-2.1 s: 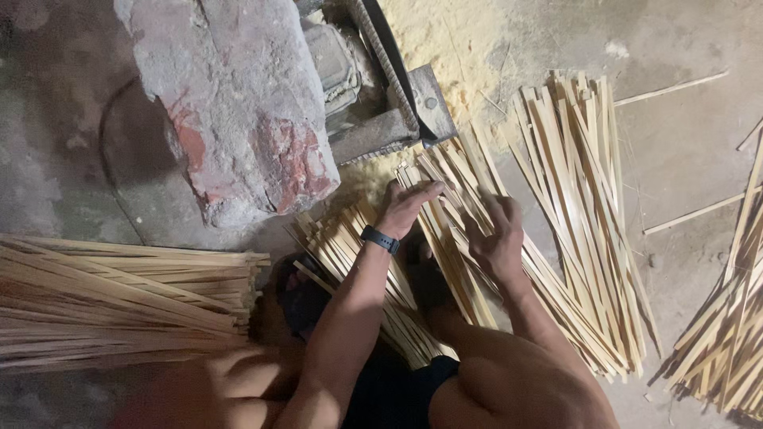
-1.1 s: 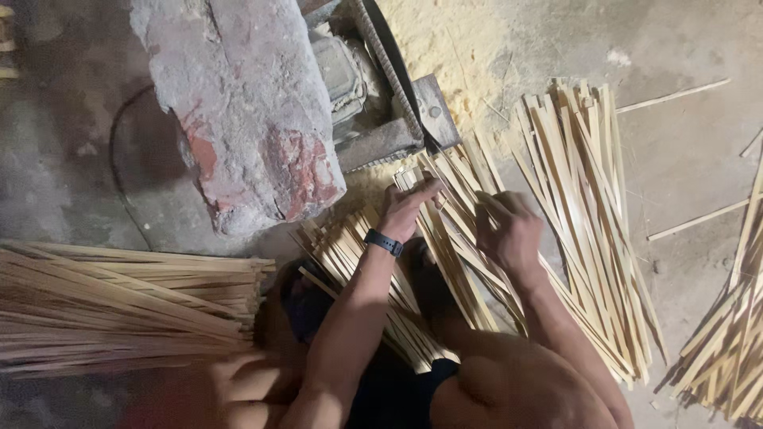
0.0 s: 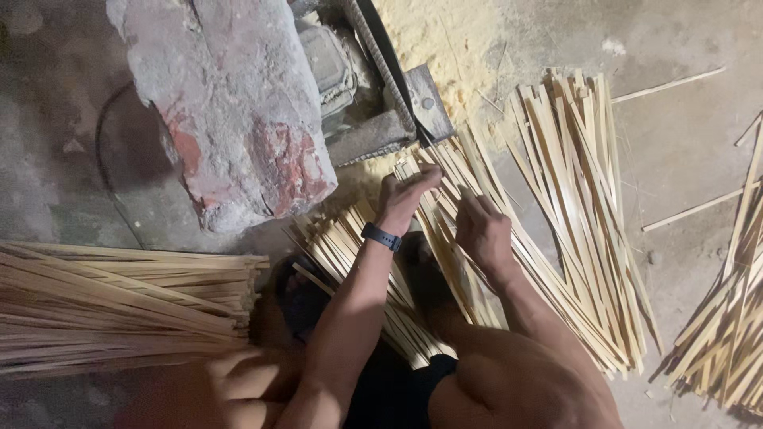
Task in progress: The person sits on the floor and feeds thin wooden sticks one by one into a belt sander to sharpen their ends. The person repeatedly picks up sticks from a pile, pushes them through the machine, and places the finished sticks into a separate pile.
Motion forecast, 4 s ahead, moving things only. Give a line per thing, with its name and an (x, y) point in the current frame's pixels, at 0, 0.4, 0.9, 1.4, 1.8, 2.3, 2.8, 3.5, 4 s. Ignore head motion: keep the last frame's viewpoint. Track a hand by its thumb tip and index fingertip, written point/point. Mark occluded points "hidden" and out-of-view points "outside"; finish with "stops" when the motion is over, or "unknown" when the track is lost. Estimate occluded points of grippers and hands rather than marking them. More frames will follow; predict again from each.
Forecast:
left hand: (439, 181)/(438, 177) (425, 180)/(395, 183) (426, 192)/(430, 192) (431, 188)/(404, 185) (426, 182)/(424, 176) (437, 177)/(435, 173) (423, 189)/(390, 179) (425, 188)/(429, 188) (439, 189)/(427, 190)
right hand: (464, 206)/(458, 188) (450, 187)/(447, 167) (460, 184)/(456, 170) (472, 210)/(464, 203) (454, 184)/(446, 176) (469, 212)/(467, 198) (444, 183)/(443, 170) (436, 184)/(443, 162) (462, 212)/(460, 198)

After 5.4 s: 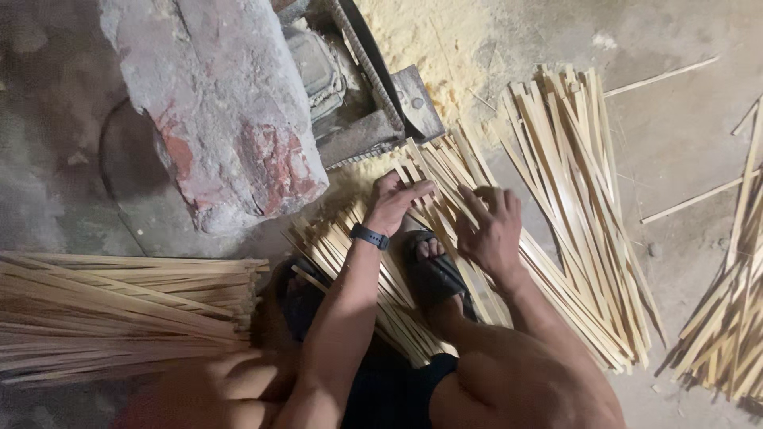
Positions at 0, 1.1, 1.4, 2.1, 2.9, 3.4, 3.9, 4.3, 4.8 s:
bunch of pale wooden sticks: (532, 255) (532, 255) (532, 255) (532, 255) (517, 266) (590, 232) hidden hidden hidden
thick bundle of wooden sticks: hidden hidden hidden hidden hidden hidden (400, 353) (385, 350) (436, 357)
left hand: (428, 188)/(419, 180) (426, 176)/(432, 170) (415, 179)/(422, 169) (422, 178)/(425, 169) (438, 206)/(439, 201) (435, 232)/(435, 226) (390, 221)/(391, 212) (394, 242)/(396, 233) (352, 234)/(355, 231)
right hand: (460, 207)/(460, 188) (450, 196)/(446, 188) (434, 174)/(428, 173) (434, 180)/(430, 160) (501, 285)/(523, 266) (586, 264)/(614, 264) (450, 262)/(466, 239) (411, 245)/(412, 212) (402, 252)/(402, 223)

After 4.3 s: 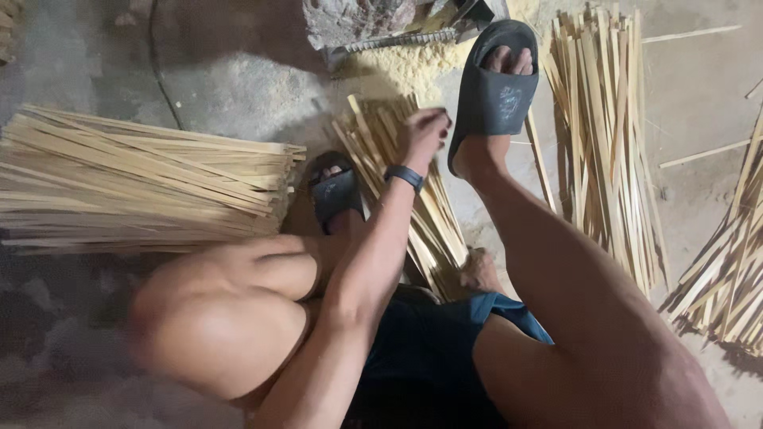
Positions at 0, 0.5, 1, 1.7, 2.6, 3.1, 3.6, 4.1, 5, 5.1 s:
thick bundle of wooden sticks: (429, 214) (482, 217) (517, 174) (499, 174) (638, 162) (739, 179) outside (517, 163) (505, 128) (501, 126)
left hand: (447, 120)/(449, 114) (415, 95)/(415, 96) (440, 103)/(433, 89) (485, 201)/(457, 198) (651, 129)/(688, 124) outside outside (516, 91)/(524, 81) (475, 64)/(485, 56) (475, 63)/(486, 59)
right hand: (474, 105)/(485, 62) (466, 107)/(476, 67) (418, 179)/(417, 150) (392, 254)/(386, 233) (588, 253)/(611, 228) (637, 182)/(670, 153) (609, 152)/(632, 141) (509, 220)/(525, 187) (532, 91)/(530, 74) (526, 85)/(521, 69)

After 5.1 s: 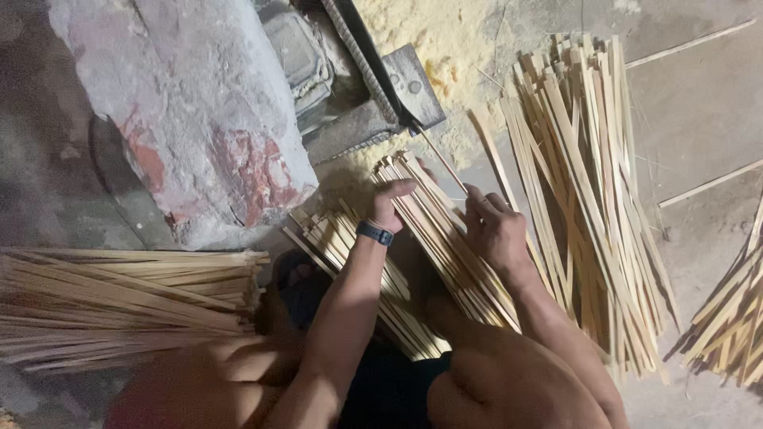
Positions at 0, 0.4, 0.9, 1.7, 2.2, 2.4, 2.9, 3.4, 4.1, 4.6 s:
single thin wooden stick: (494, 226) (472, 214) (513, 246) hidden hidden hidden hidden hidden hidden hidden
left hand: (412, 184)/(427, 166) (411, 178)/(420, 173) (419, 177)/(428, 166) (392, 180)/(406, 159) (407, 170)/(413, 161) (412, 168)/(420, 160) (402, 182)/(406, 177) (408, 171)/(410, 163) (408, 173)/(410, 169) (411, 171)/(421, 166)
right hand: (472, 200)/(464, 183) (437, 179)/(438, 152) (465, 220)/(467, 195) (455, 185)/(448, 181) (441, 169)/(430, 156) (462, 201)/(469, 183) (457, 181)/(454, 170) (459, 176)/(451, 169) (419, 156)/(425, 138) (456, 197)/(458, 184)

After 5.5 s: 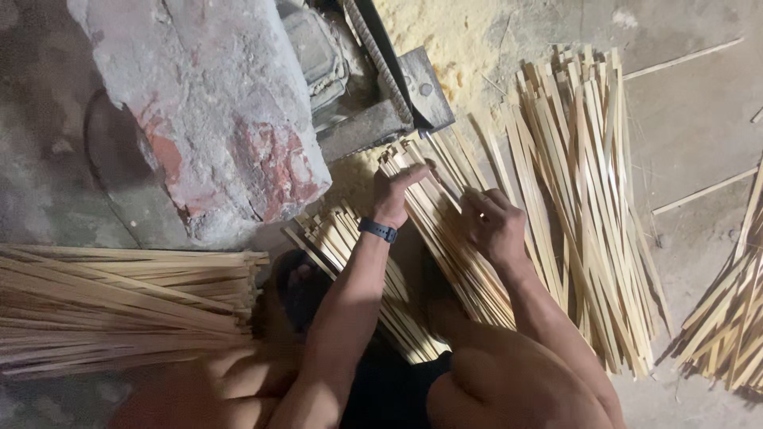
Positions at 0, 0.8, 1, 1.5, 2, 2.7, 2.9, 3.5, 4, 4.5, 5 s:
left hand: (422, 174)/(427, 168) (413, 187)/(428, 170) (419, 179)/(425, 173) (415, 171)/(419, 167) (428, 174)/(432, 167) (423, 179)/(434, 172) (425, 179)/(435, 174) (416, 183)/(419, 178) (425, 177)/(433, 170) (401, 186)/(408, 170) (415, 178)/(419, 175)
right hand: (467, 198)/(465, 187) (464, 212)/(465, 207) (484, 208)/(481, 207) (437, 168)/(440, 160) (454, 206)/(464, 190) (480, 208)/(480, 187) (466, 217)/(466, 209) (457, 179)/(451, 172) (462, 224)/(465, 207) (463, 184)/(459, 189) (454, 175)/(450, 179)

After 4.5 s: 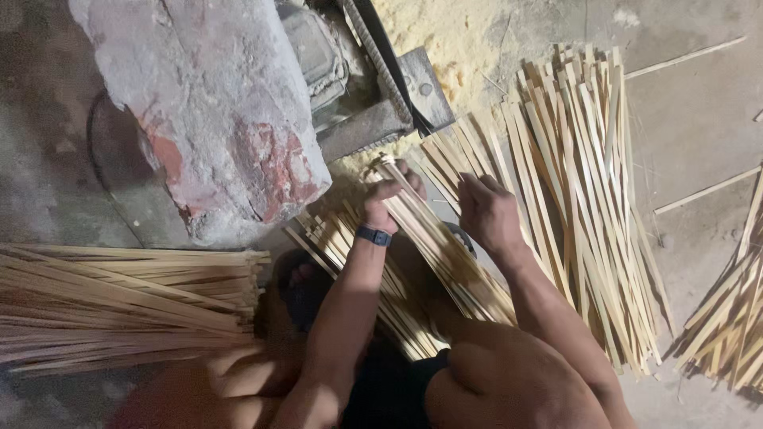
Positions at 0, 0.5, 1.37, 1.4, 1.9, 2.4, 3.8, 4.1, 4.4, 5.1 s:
thick bundle of wooden sticks: (446, 248) (451, 242) (447, 243) (447, 243) (452, 243) (452, 251) (453, 262) (445, 270) (444, 246) (451, 249)
left hand: (402, 186)/(409, 170) (416, 178)/(420, 175) (414, 175)/(419, 170) (414, 175)/(419, 169) (424, 175)/(427, 167) (413, 187)/(423, 187) (421, 180)/(428, 174) (396, 194)/(417, 172) (405, 187)/(402, 166) (423, 179)/(427, 172)
right hand: (463, 184)/(459, 189) (455, 175)/(450, 179) (462, 180)/(458, 171) (458, 178)/(454, 165) (478, 193)/(477, 173) (485, 208)/(486, 186) (476, 216)/(472, 207) (485, 207)/(479, 194) (455, 181)/(454, 163) (469, 205)/(466, 193)

